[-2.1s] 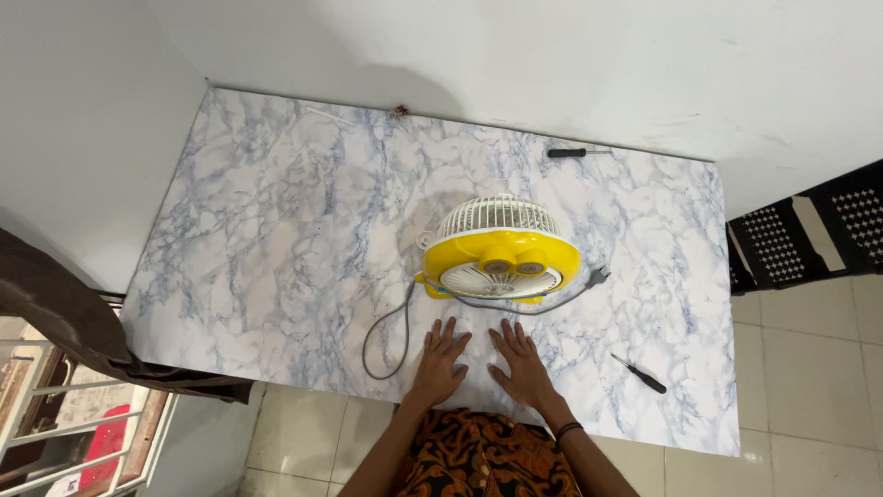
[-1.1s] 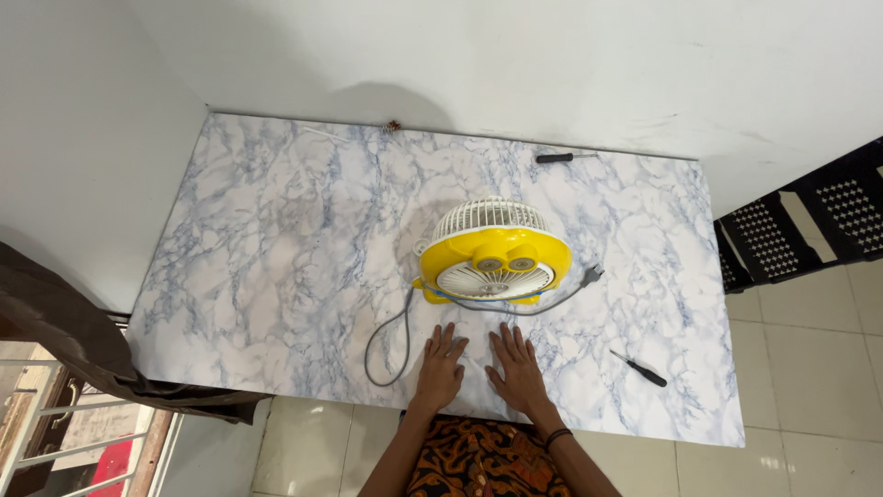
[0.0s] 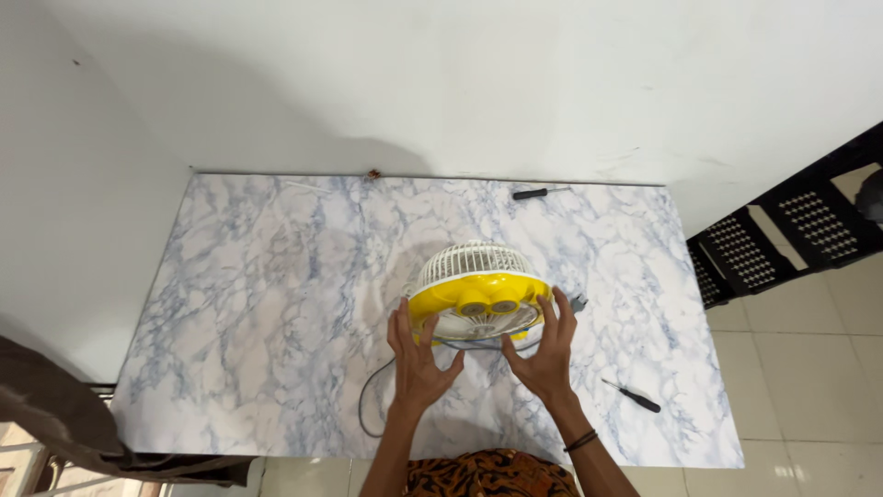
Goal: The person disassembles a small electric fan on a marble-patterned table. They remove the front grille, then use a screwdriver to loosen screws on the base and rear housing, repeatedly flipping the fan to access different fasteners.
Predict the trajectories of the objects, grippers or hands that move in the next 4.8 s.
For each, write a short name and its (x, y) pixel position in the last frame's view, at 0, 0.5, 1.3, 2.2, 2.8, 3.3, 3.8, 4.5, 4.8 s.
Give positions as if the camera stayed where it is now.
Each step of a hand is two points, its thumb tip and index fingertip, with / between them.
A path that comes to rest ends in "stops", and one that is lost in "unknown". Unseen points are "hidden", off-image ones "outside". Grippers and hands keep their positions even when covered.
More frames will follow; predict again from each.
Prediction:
yellow, blue and white electric fan: (477, 293) (482, 292) (486, 299) (503, 305) (509, 294) (522, 289) (535, 292) (537, 271) (538, 273)
grey power cord with plug: (370, 380) (370, 380) (370, 380) (370, 380) (470, 362) (484, 344) (469, 312) (365, 444) (458, 367)
left hand: (461, 351)/(432, 312) (453, 324)/(418, 290) (450, 312)/(431, 304) (450, 312)/(452, 317) (468, 405)/(453, 375) (470, 377)/(468, 373) (431, 347)/(423, 344) outside (454, 384)/(443, 372)
right hand: (507, 336)/(543, 297) (508, 320)/(551, 267) (521, 305)/(545, 290) (540, 300)/(559, 288) (535, 289)/(556, 273) (566, 283)/(575, 274) (583, 296)/(589, 294) (582, 281)/(589, 287) (584, 287)/(583, 292)

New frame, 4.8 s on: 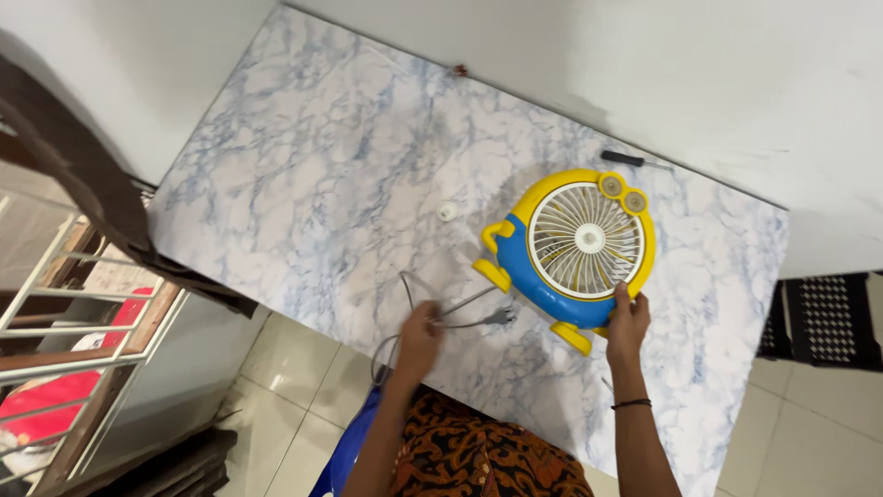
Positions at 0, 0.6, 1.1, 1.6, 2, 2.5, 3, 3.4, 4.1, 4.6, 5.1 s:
yellow, blue and white electric fan: (579, 250) (580, 255) (571, 249) (571, 249) (571, 249) (571, 249) (571, 249) (560, 253) (578, 244) (578, 247) (538, 241)
grey power cord with plug: (439, 320) (483, 288) (450, 33) (477, 43) (517, 87) (515, 148) (531, 156) stops
left hand: (444, 323)/(439, 307) (438, 291)/(444, 285) (424, 30)/(433, 36) (492, 74)/(493, 85) (504, 117)/(501, 123) (507, 153)/(490, 143) (493, 196)/(486, 184) (502, 252)/(492, 224) (527, 283)/(504, 257) (532, 303)/(527, 289) (490, 221)/(487, 209)
right hand: (622, 284)/(618, 289) (626, 296)/(619, 294) (607, 279)/(649, 270) (454, 255)/(460, 237) (452, 278)/(471, 243) (467, 302)/(473, 278) (473, 317)/(478, 295) (625, 327)/(645, 323) (624, 278)/(638, 259) (565, 266)/(607, 228) (490, 269)/(522, 237)

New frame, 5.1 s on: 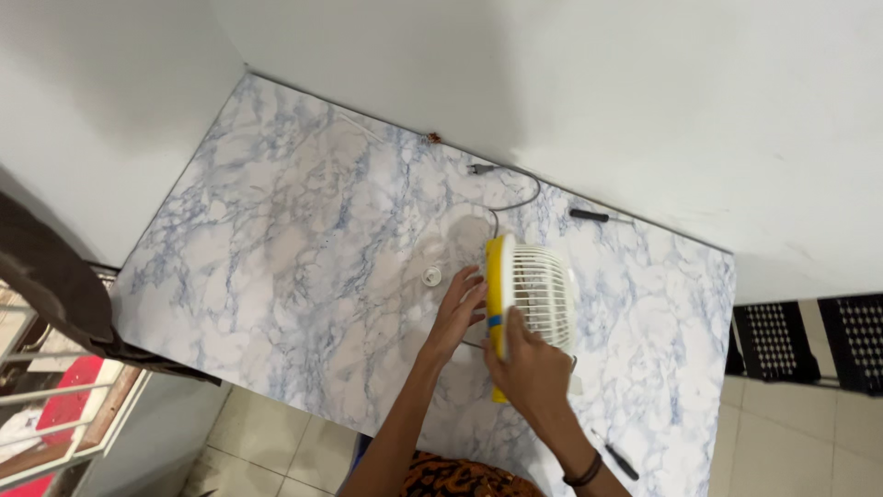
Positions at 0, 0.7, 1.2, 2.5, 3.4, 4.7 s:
yellow, blue and white electric fan: (526, 304) (493, 326) (492, 333) (490, 328) (502, 333) (488, 350)
black-handled screwdriver: (620, 458) (620, 458) (620, 458) (620, 458) (620, 458) (632, 480)
left hand: (479, 288)/(474, 274) (447, 296)/(442, 281) (443, 304)/(445, 296) (435, 310)/(436, 303) (438, 317)/(447, 313) (427, 385)/(425, 355)
right hand: (486, 340)/(514, 306) (528, 385)/(563, 371) (519, 394)/(547, 375) (544, 405)/(549, 374) (578, 405)/(600, 385) (620, 491)/(638, 480)

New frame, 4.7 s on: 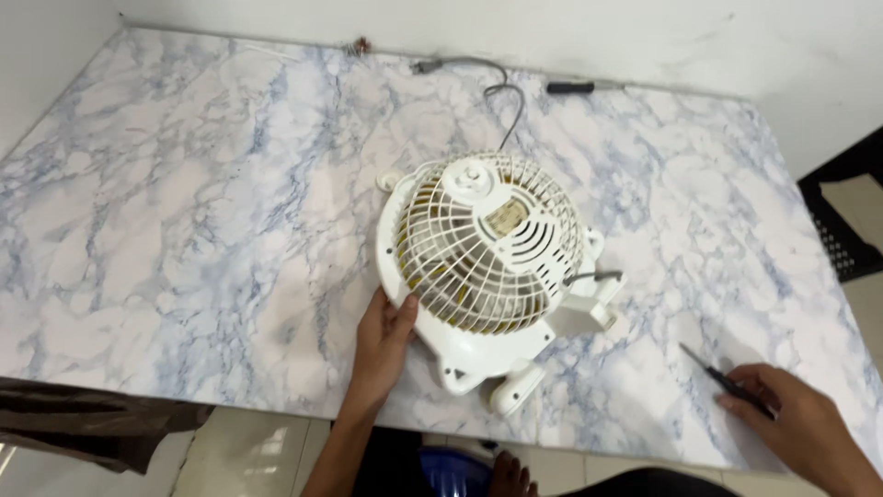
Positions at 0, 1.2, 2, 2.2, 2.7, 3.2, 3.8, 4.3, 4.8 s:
black-handled screwdriver: (731, 387) (486, 304) (468, 289) (566, 290) (556, 330) (537, 339) (523, 361) (519, 373) (520, 364)
left hand: (414, 295)/(404, 268) (391, 257)/(384, 223) (393, 263)/(383, 227) (390, 262)/(382, 226) (387, 265)/(382, 228) (389, 264)/(381, 225) (390, 268)/(382, 230) (390, 266)/(383, 230) (385, 262)/(374, 228)
right hand: (722, 402)/(739, 381) (491, 365)/(487, 340) (508, 309)/(514, 284) (589, 303)/(602, 289) (550, 371)/(553, 358) (535, 380)/(530, 359) (530, 372)/(511, 334) (531, 384)/(529, 345) (530, 370)/(532, 355)

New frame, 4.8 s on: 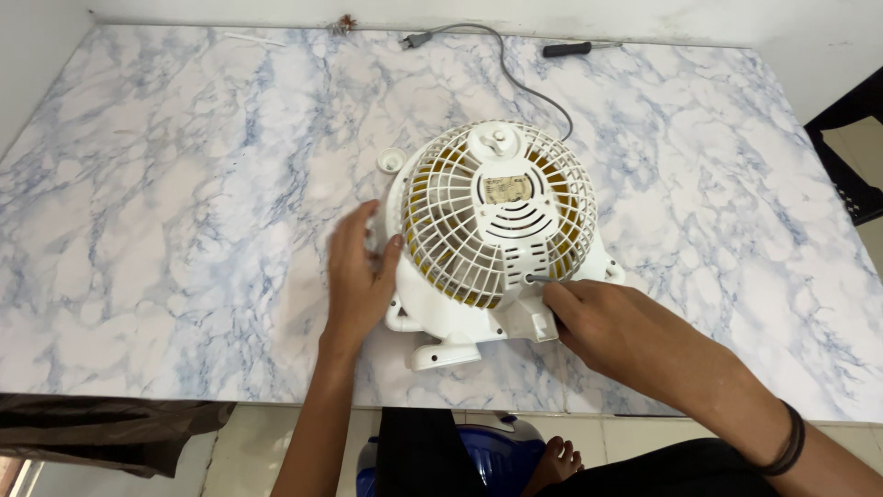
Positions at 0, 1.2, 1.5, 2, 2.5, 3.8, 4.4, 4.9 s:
black-handled screwdriver: (557, 318) (641, 326) (620, 325) (646, 293) (636, 281) (589, 308) (611, 295) (617, 291)
left hand: (393, 235)/(378, 200) (463, 348)/(456, 285) (496, 334)/(466, 283) (471, 322)/(451, 290) stops
right hand: (558, 329)/(559, 313) (645, 341)/(631, 316) (600, 345)/(619, 324) (608, 303)/(612, 289) (623, 291)/(597, 277) (566, 316)/(609, 319) (592, 300)/(633, 308) (601, 298)/(636, 306)

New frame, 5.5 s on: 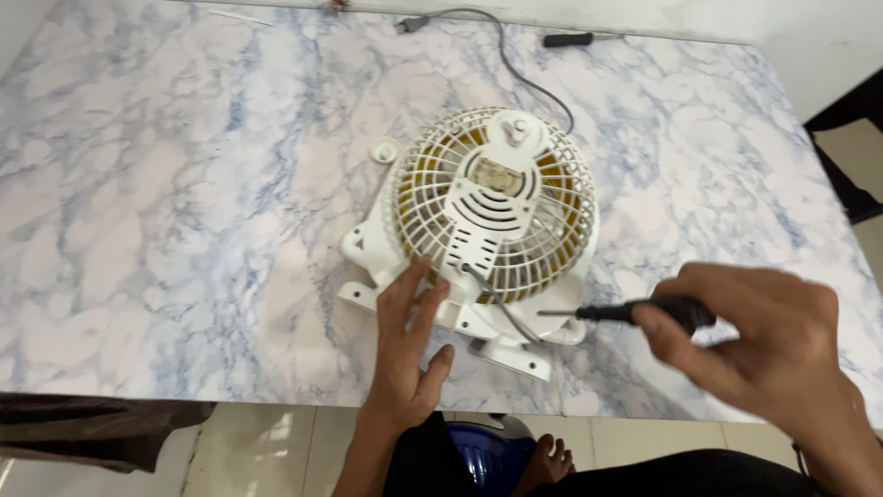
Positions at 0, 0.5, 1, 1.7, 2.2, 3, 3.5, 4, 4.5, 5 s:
black-handled screwdriver: (642, 312) (506, 325) (499, 329) (495, 326) (499, 322) (521, 316) (530, 309) stops
small round white plastic knob: (384, 150) (384, 150) (384, 150) (384, 150) (384, 150) (384, 150) (384, 150) (356, 185) (323, 325) (329, 321)
left hand: (449, 351)/(448, 285) (446, 344)/(461, 290) (447, 341)/(464, 293) (450, 343)/(463, 293) (451, 343)/(460, 292) (481, 362)/(488, 295) (365, 204)/(381, 183) (359, 196)/(364, 179) (339, 342)/(326, 302) (498, 320)/(478, 270)
right hand: (633, 309)/(653, 303) (504, 340)/(523, 323) (497, 349)/(513, 325) (490, 351)/(489, 306) (513, 330)/(494, 306) (521, 325)/(506, 304) (536, 314)/(524, 297) (545, 318)/(531, 298) (532, 326)/(526, 296) (530, 323)/(532, 292)

